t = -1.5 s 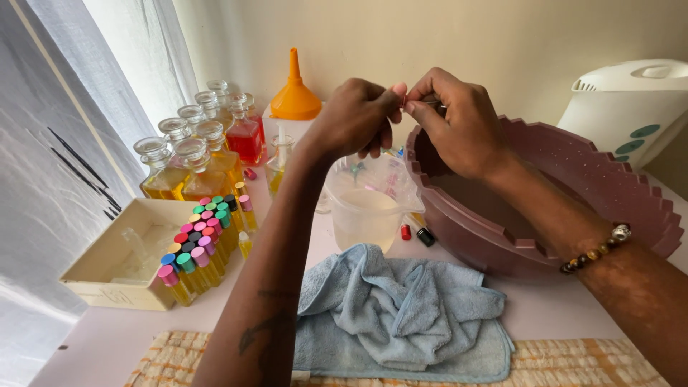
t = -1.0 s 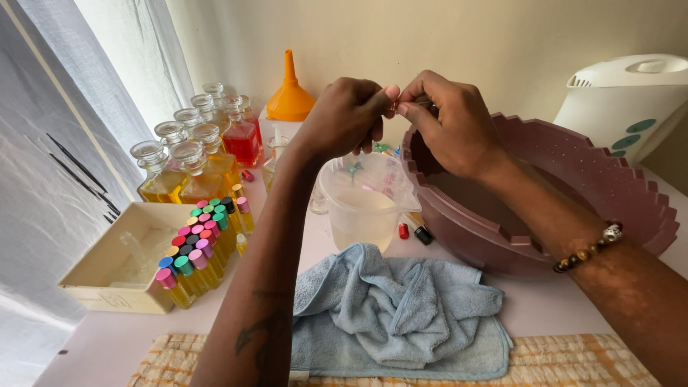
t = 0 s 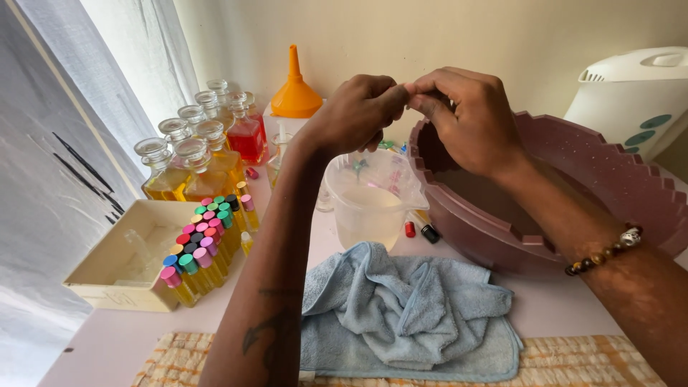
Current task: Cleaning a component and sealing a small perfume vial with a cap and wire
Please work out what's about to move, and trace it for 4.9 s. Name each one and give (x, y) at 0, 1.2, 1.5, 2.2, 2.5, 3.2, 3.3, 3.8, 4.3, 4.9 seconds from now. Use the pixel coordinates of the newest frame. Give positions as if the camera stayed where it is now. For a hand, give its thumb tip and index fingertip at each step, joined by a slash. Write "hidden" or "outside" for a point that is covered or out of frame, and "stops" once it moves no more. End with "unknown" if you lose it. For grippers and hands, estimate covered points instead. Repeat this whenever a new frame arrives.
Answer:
small red metallic vial cap: hidden (415, 104) (406, 109) (402, 102) (401, 106) (399, 113) (399, 114) (393, 112) stops
wire swab with white tip: hidden (435, 102) (435, 108) (425, 103) (413, 107) (423, 88) (413, 113) stops
left hand: (410, 86)/(390, 119) (420, 92)/(409, 122) (422, 119)/(415, 105) (410, 113)/(407, 106) (402, 92)/(392, 132) (404, 118)/(403, 129) (402, 123)/(400, 125) (402, 127)/(398, 110) (402, 104)/(398, 126) (406, 124)/(403, 115)
right hand: (413, 97)/(410, 95) (420, 97)/(427, 106) (417, 109)/(422, 110) (421, 102)/(419, 104) (414, 107)/(413, 109) (411, 109)/(413, 111) (412, 108)/(415, 110) (418, 109)/(415, 114) (412, 112)/(405, 116) (414, 117)/(401, 125)

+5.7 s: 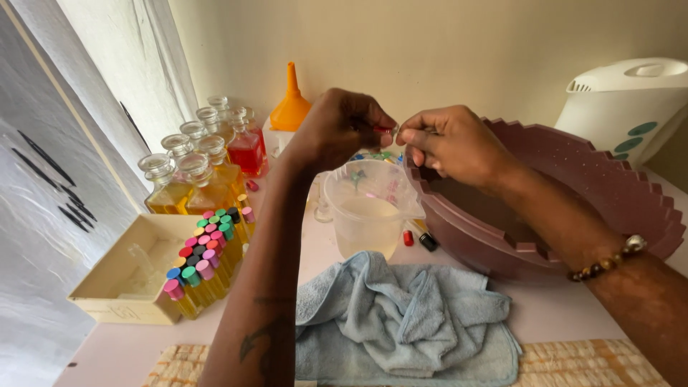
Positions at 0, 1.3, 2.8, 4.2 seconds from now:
wire swab with white tip: (406, 131) (415, 102) (401, 122) hidden
left hand: (393, 142)/(391, 131) (360, 207)/(362, 211) (394, 147)/(375, 148) (389, 143)/(387, 156)
right hand: (405, 134)/(396, 140) (428, 104)/(418, 116) (414, 119)/(403, 123) (384, 125)/(383, 138)

